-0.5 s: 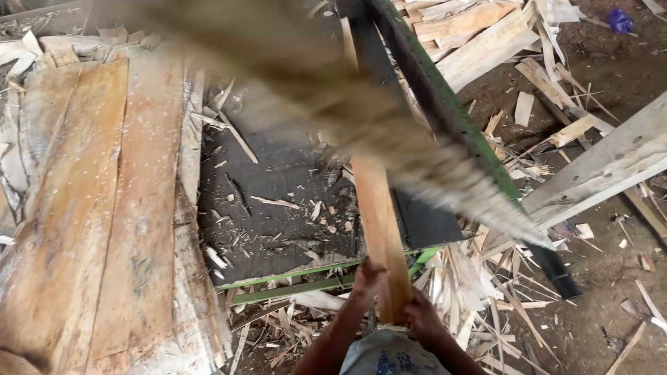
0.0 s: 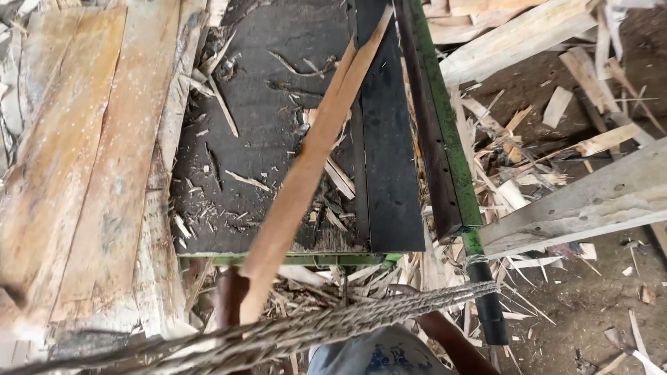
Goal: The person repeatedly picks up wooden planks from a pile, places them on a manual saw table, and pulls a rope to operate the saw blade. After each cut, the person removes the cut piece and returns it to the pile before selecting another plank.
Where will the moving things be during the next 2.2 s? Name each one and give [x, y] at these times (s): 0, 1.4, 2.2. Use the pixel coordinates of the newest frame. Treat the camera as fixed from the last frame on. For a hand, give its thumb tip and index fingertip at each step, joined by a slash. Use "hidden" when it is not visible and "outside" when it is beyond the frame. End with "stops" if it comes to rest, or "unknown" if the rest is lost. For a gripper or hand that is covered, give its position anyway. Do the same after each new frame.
long thin wooden strip: [308, 167] [218, 164] [256, 162]
green cutter blade lever with black handle: [442, 146] [444, 164] [427, 165]
left hand: [287, 265]/[303, 263] [177, 190]/[168, 194] [280, 155]/[275, 158]
right hand: [395, 307]/[390, 290] [489, 289]/[485, 242] [451, 289]/[470, 249]

